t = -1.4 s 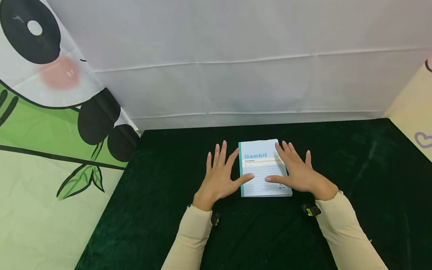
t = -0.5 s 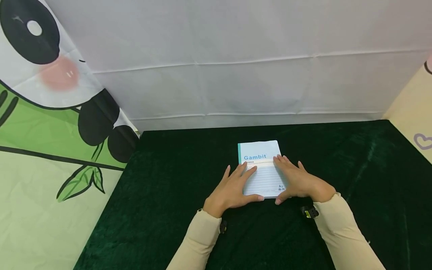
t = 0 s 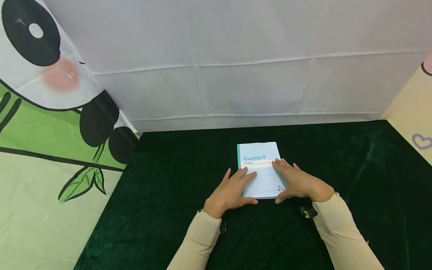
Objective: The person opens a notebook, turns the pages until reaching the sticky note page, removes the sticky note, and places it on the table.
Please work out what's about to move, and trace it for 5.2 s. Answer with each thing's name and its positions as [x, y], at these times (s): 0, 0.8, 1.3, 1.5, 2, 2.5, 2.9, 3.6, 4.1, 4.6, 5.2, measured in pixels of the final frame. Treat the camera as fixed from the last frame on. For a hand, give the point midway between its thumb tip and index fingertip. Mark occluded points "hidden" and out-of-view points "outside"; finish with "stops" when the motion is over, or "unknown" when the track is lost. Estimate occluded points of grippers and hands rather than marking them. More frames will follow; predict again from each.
light blue Gambit notebook with lined pages: [261, 170] [260, 170] [260, 171] [260, 171] [261, 168] [263, 164] [263, 164] [262, 166] [260, 169] [259, 171] [248, 165]
left hand: [250, 186] [249, 188] [249, 188] [250, 188] [251, 185] [255, 180] [255, 180] [254, 180] [251, 179] [242, 174] [214, 148]
right hand: [267, 180] [267, 183] [265, 183] [265, 183] [267, 180] [265, 175] [264, 167] [272, 167] [268, 179] [264, 184] [264, 180]

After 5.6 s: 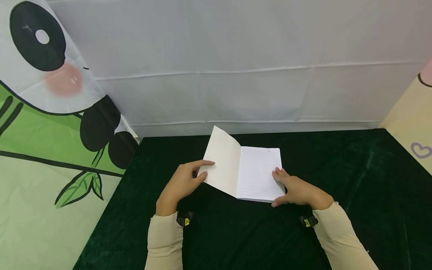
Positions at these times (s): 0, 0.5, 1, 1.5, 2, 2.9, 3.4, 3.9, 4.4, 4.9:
left hand: [204, 168] [200, 180] [203, 185] [216, 188] [244, 198] [240, 198] [236, 198] [235, 195] [227, 189] [202, 176]

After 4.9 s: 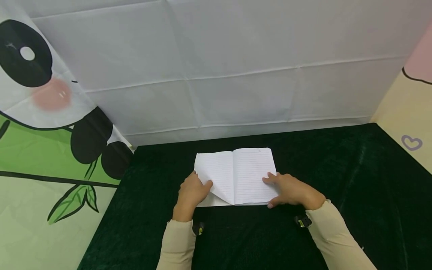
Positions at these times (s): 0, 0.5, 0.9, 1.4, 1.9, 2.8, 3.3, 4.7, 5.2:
left hand: [198, 178] [189, 188] [187, 192] [189, 189] [229, 193] [242, 198] [235, 195] [196, 183] [190, 190]

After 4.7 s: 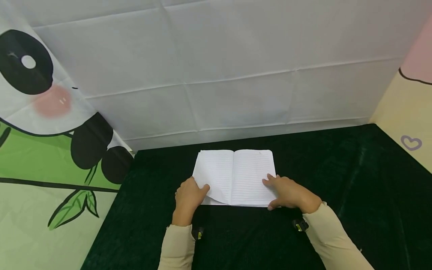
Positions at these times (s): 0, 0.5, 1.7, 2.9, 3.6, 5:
left hand: [196, 186] [189, 193] [188, 199] [238, 203] [238, 204] [222, 199]

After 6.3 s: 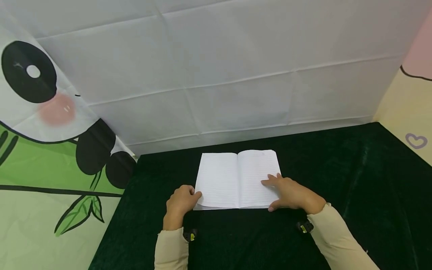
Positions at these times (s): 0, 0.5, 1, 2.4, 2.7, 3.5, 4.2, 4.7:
left hand: [191, 197] [193, 197] [221, 196] [244, 194] [240, 195] [232, 197] [220, 194] [199, 187]
right hand: [258, 194] [260, 196] [261, 194] [259, 179] [262, 167] [255, 195] stops

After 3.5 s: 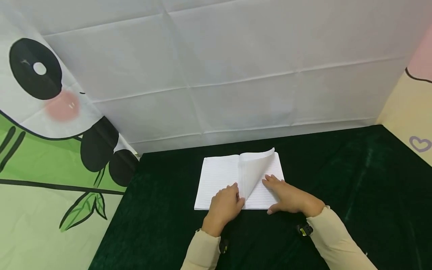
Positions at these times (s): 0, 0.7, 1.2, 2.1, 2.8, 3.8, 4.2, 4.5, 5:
light blue Gambit notebook with lined pages: [241, 181] [241, 181] [242, 180] [243, 176] [244, 174] stops
left hand: [235, 197] [222, 194] [202, 186] [197, 193] [244, 195] [242, 192] [242, 185] [242, 190] [239, 191]
right hand: [258, 194] [259, 196] [260, 195] [264, 190] [262, 181] [264, 155] [263, 157] [263, 165] [258, 185]

